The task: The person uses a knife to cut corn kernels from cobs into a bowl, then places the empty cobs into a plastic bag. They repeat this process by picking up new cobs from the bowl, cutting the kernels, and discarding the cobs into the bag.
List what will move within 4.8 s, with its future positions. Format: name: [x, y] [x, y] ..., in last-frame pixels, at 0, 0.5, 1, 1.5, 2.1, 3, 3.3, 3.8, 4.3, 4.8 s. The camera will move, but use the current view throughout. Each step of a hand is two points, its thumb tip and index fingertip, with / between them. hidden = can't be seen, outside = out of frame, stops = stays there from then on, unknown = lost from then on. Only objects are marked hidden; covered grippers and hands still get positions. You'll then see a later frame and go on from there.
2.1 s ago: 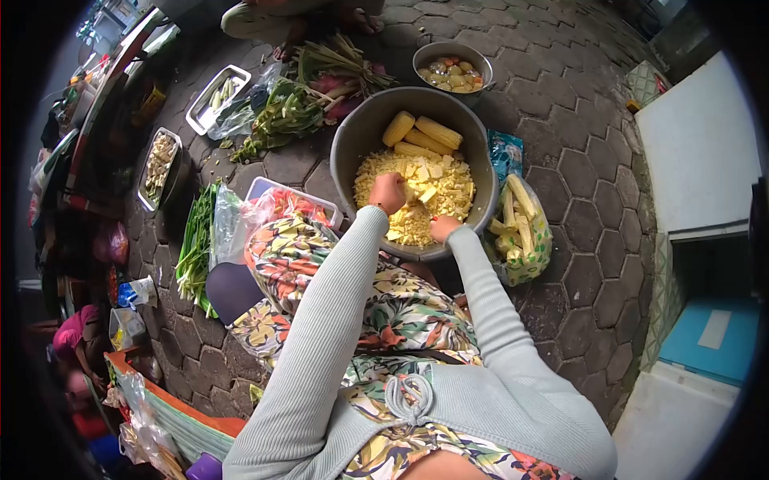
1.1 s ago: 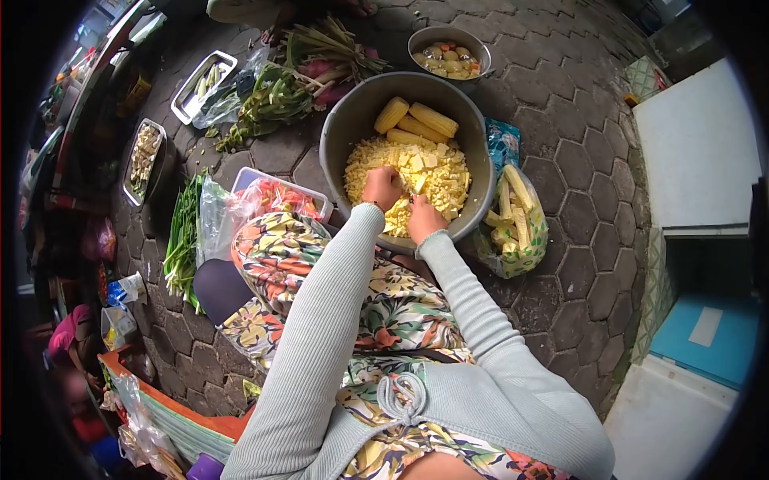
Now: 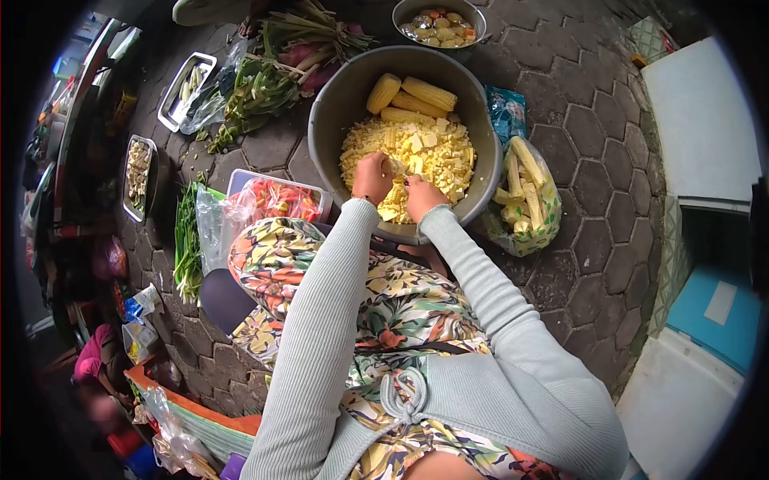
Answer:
red-handled knife: [402, 178] [410, 178] [426, 181] [412, 180] [416, 183] [418, 183] [413, 188] [413, 187] [413, 183] [421, 179]
left hand: [389, 172]/[386, 158] [395, 173]/[389, 162] [385, 165]/[371, 159] [393, 176]/[385, 169] [382, 177]/[371, 174] [377, 182]/[377, 175] stops
right hand: [410, 186]/[416, 185] [420, 184]/[422, 186] [435, 200]/[440, 196] [424, 192]/[427, 191] [421, 197]/[425, 197] [426, 194]/[432, 191] [417, 196]/[425, 196] [424, 199]/[431, 198] [423, 193]/[427, 193] [429, 195]/[438, 190]

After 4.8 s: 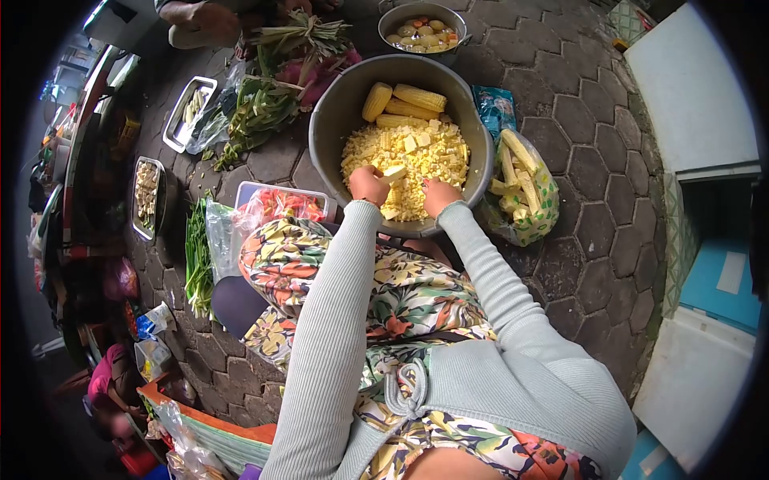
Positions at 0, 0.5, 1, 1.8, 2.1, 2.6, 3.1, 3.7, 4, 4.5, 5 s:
red-handled knife: [418, 176] [406, 183] [412, 182] [405, 178] [406, 183] [406, 179] [408, 183] [424, 175] [424, 163] [429, 157] [400, 168]
partly cut corn cob: [393, 174] [388, 176] [390, 176] [394, 176] [393, 178] [397, 181] [396, 183] [391, 176] [392, 159] [393, 152] [387, 172]
left hand: [382, 184]/[379, 177] [388, 183]/[375, 173] [377, 185]/[377, 177] [379, 185]/[381, 174] [378, 187]/[380, 179] [382, 186]/[390, 178] [384, 184]/[387, 176] [376, 168]/[374, 178] [369, 159]/[376, 171] [367, 156]/[377, 168] [383, 161]/[381, 170]
right hand: [427, 190]/[435, 186] [413, 195]/[420, 190] [422, 192]/[429, 190] [414, 186]/[417, 185] [418, 191]/[425, 190] [420, 189]/[422, 189] [420, 193]/[423, 193] [431, 192]/[440, 193] [430, 180]/[438, 182] [433, 174]/[441, 177] [410, 185]/[418, 186]

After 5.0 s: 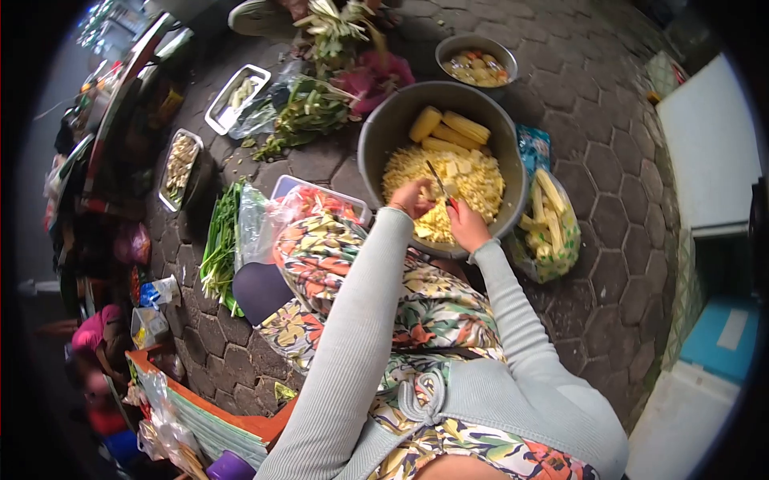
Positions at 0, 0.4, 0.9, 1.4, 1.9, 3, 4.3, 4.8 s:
partly cut corn cob: [428, 192] [435, 190] [442, 187] stops
left hand: [427, 180]/[423, 189] [432, 173]/[435, 185] [438, 176]/[433, 176] [438, 174]/[434, 178] [443, 176]/[439, 181] [442, 177]/[437, 186] stops

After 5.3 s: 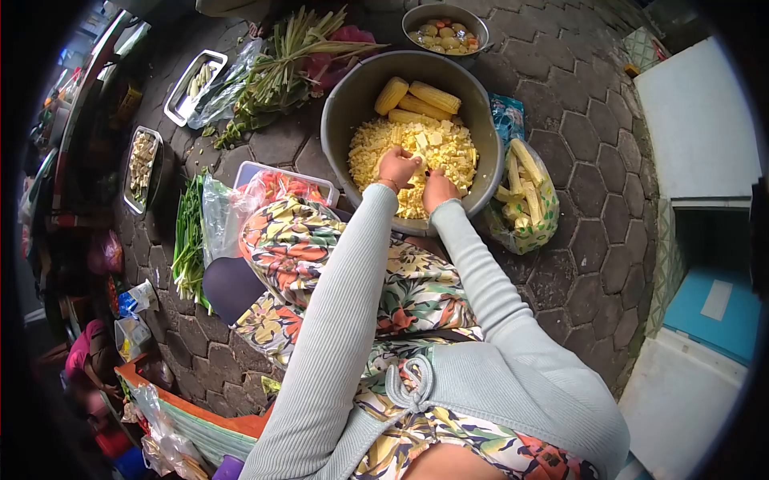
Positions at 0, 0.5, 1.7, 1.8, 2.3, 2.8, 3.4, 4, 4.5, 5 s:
red-handled knife: [428, 168] [423, 164] [433, 167] [432, 163] [432, 169] [437, 168] [474, 194] [540, 187] [559, 192] [494, 171]
partly cut corn cob: [417, 164] [413, 158] [424, 160] [423, 158] [425, 163] [408, 165] [424, 141] [516, 200] [532, 199] [534, 197]
left hand: [420, 159]/[412, 159] [417, 152]/[413, 156] [428, 160]/[419, 158] [425, 159]/[417, 156] [425, 161]/[419, 157] [410, 160]/[398, 149] [409, 128]/[404, 137] [519, 185]/[503, 189] [541, 184]/[529, 190] [432, 98]/[428, 89]
right hand: [433, 175]/[439, 182] [423, 178]/[432, 181] [434, 184]/[442, 186] [435, 183]/[443, 185] [437, 181]/[441, 182] [439, 169]/[431, 181] [475, 203]/[470, 212] [545, 197]/[548, 191] [556, 209]/[559, 194] [483, 183]/[487, 185]

